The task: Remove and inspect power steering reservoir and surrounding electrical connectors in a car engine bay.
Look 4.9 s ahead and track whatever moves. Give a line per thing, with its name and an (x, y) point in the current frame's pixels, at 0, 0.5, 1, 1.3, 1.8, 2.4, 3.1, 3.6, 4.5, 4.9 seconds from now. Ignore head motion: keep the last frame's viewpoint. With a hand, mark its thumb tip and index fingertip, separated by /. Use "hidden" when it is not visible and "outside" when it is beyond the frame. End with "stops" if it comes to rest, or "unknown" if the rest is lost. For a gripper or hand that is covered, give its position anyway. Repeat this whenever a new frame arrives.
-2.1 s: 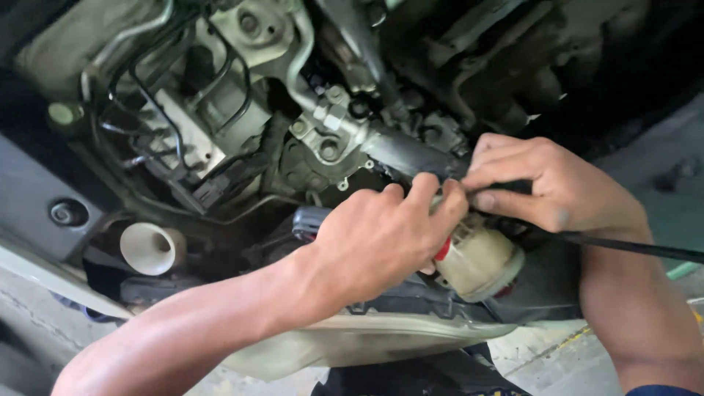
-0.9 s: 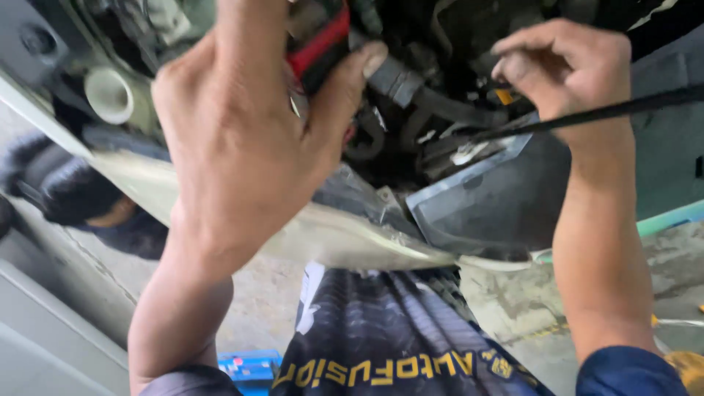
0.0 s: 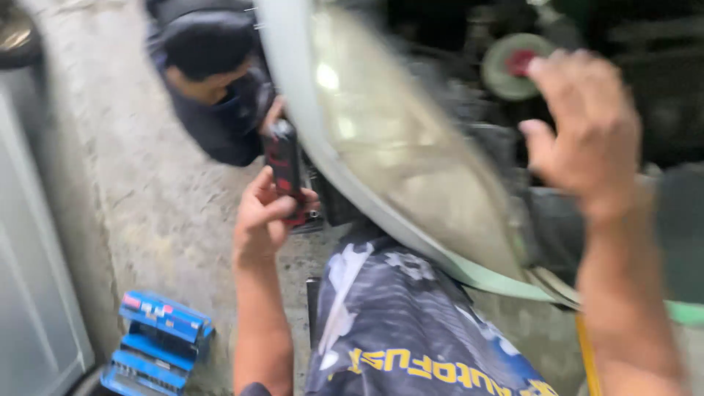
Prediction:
black and red handheld work light: (286, 174) (284, 277) (275, 240) (311, 142) (552, 33) (571, 72) (518, 34) (524, 22) outside outside
cream power steering reservoir with red cap: (519, 66) (557, 59) (589, 54) (535, 92) (599, 81) (589, 84) (611, 60) (613, 56) (585, 69) (585, 69)
left hand: (290, 201)/(290, 168) (296, 276)/(290, 269) (291, 245)/(276, 244) (325, 150)/(306, 128) (510, 57)/(535, 9) (535, 95)/(581, 38) (480, 31)/(494, 16) (492, 32)/(507, 3) outside outside

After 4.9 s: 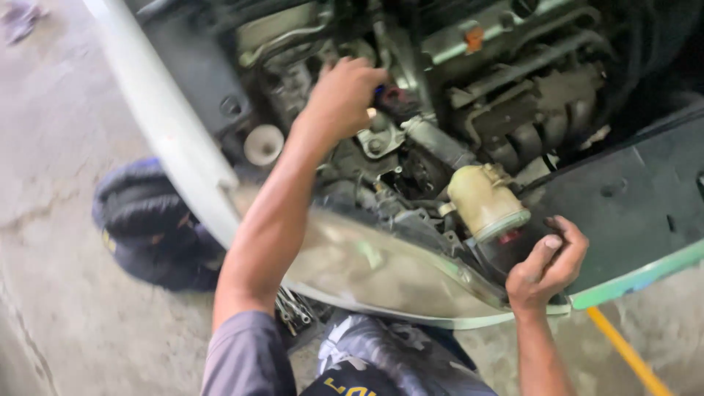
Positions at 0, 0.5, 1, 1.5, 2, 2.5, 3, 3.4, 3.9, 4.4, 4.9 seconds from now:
black and red handheld work light: (387, 101) (394, 304) outside (272, 353) (201, 352) (195, 308) (149, 338) (172, 393) (181, 390) (238, 383) (8, 279)
offset double ring wrench: hidden hidden hidden hidden hidden (262, 186) (206, 247) (177, 367) (190, 365) (278, 371) (294, 321)
silver combination wrench: hidden hidden hidden (242, 261) (242, 261) (242, 261) (242, 261) (242, 261) (213, 270) (357, 323) (449, 276)
left hand: (364, 114)/(380, 91) (387, 303)/(372, 289) outside (277, 350)/(271, 353) (200, 341)/(203, 339) (192, 302)/(178, 300) (148, 329)/(142, 328) (157, 385)/(162, 379) (168, 383)/(172, 379) (234, 365)/(240, 362) (86, 289)/(37, 277)
right hand: (549, 235)/(552, 223) (557, 193)/(561, 167) (478, 119)/(477, 112) (292, 299)/(293, 295) (262, 165)/(265, 157) (257, 185)/(270, 185) (251, 211)/(242, 207) (259, 195)/(254, 199) (185, 259)/(192, 253) (340, 349)/(333, 333) (439, 353)/(443, 312)

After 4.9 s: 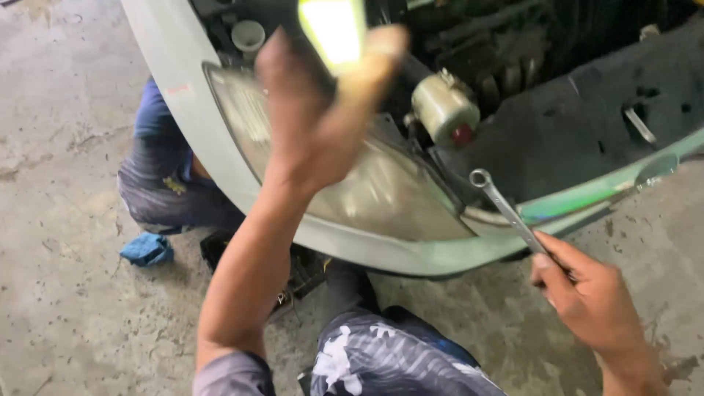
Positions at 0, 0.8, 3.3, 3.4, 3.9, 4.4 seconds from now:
black and red handheld work light: (332, 38) (470, 50) hidden outside (398, 54) (405, 116)
offset double ring wrench: (350, 284) (474, 63) (464, 196) (464, 198) (467, 209) (442, 135)
silver combination wrench: (517, 223) (428, 45) hidden hidden hidden hidden
left hand: (384, 59)/(361, 37) (439, 70)/(466, 31) outside outside (385, 121)/(410, 97) (384, 120)/(409, 111)
right hand: (539, 260)/(533, 232) (459, 75)/(455, 71) (477, 226)/(464, 214) (479, 228)/(466, 214) (488, 244)/(471, 220) (468, 158)/(460, 150)

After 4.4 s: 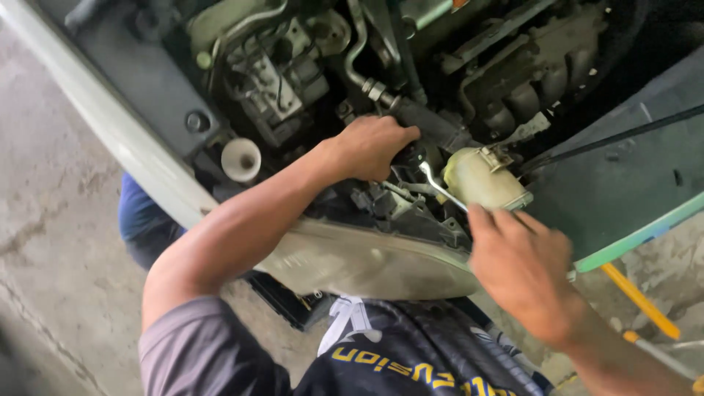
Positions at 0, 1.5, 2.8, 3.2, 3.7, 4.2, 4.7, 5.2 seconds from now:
black and red handheld work light: (405, 152) (407, 144) (401, 160) (411, 156) (409, 158) (414, 167) (400, 157) (389, 141)
cream power steering reservoir with red cap: (486, 184) (486, 184) (463, 177) (468, 161) (469, 163) (470, 161) (481, 174) (464, 179)
offset double ring wrench: (453, 198) (440, 131) (379, 131) (414, 130) (413, 134) (414, 140) (407, 131) (394, 106)
left hand: (381, 164)/(409, 142) (411, 186)/(415, 137) (391, 169)/(411, 148) (408, 176)/(422, 148) (414, 185)/(423, 159) (420, 201)/(415, 169) (405, 180)/(406, 154) (393, 157)/(406, 131)
right hand: (488, 231)/(478, 218) (469, 144)/(459, 134) (434, 200)/(477, 158) (432, 180)/(485, 146) (437, 180)/(489, 147) (436, 181)/(487, 148) (458, 200)/(505, 172) (458, 197)/(494, 165)

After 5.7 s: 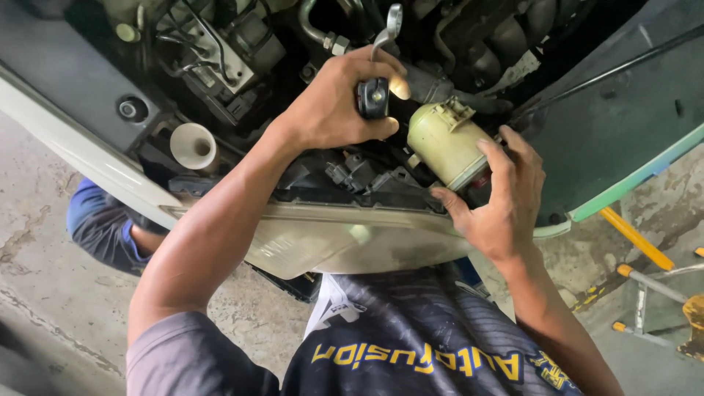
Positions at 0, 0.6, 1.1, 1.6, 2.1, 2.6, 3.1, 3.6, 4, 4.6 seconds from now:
black and red handheld work light: (373, 99) (362, 104) (373, 106) (386, 131) (388, 119) (449, 153) (428, 119) (411, 109) (405, 112) (400, 112)
cream power steering reservoir with red cap: (451, 145) (479, 153) (477, 153) (448, 146) (441, 147) (495, 186) (492, 183) (487, 171) stops
offset double ring wrench: (376, 49) (370, 53) (379, 61) (402, 91) (398, 83) (479, 129) (465, 107) (458, 93) (460, 98) (453, 91)
left hand: (391, 129)/(400, 92) (380, 132)/(389, 97) (386, 135)/(396, 96) (394, 153)/(413, 114) (394, 145)/(417, 104) (445, 180)/(493, 149) (459, 168)/(477, 120) (447, 161)/(466, 112) (449, 160)/(457, 111) (442, 160)/(451, 106)
right hand: (430, 189)/(485, 140) (451, 184)/(486, 136) (454, 178)/(534, 124) (446, 191)/(532, 137) (423, 190)/(464, 128) (482, 216)/(545, 187) (475, 214)/(546, 168) (475, 212)/(556, 167) (456, 213)/(526, 161) (444, 208)/(487, 174)

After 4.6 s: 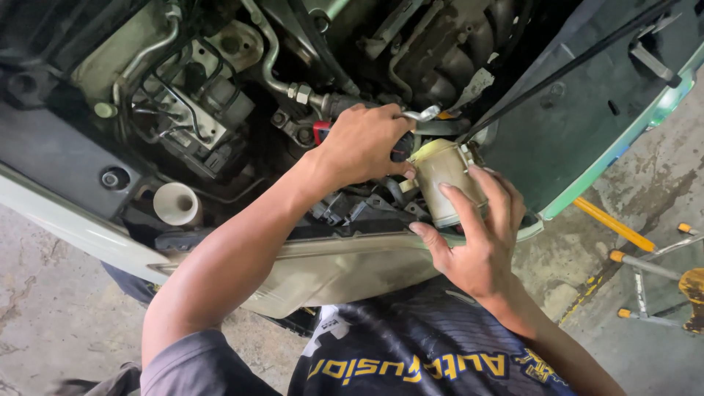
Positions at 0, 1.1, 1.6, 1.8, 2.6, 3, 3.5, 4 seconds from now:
black and red handheld work light: (363, 140) (326, 150) (332, 184) (207, 79) (306, 107) (410, 141) (456, 166) (439, 187)
cream power steering reservoir with red cap: (449, 183) (436, 201) stops
offset double ring wrench: (407, 114) (361, 153) (320, 131) (299, 120) (186, 60) hidden hidden hidden
left hand: (408, 178)/(409, 127) (325, 182)/(333, 145) (349, 242)/(347, 168) (258, 75)/(221, 25) outside/(155, 7) outside/(89, 23) outside (170, 26)/(165, 24)
right hand: (413, 224)/(446, 188) (391, 150)/(394, 142) (335, 151)/(335, 145) (352, 125)/(364, 123) (318, 129)/(301, 107) (444, 145)/(389, 165) (492, 169)/(431, 172) (425, 220)/(437, 182)

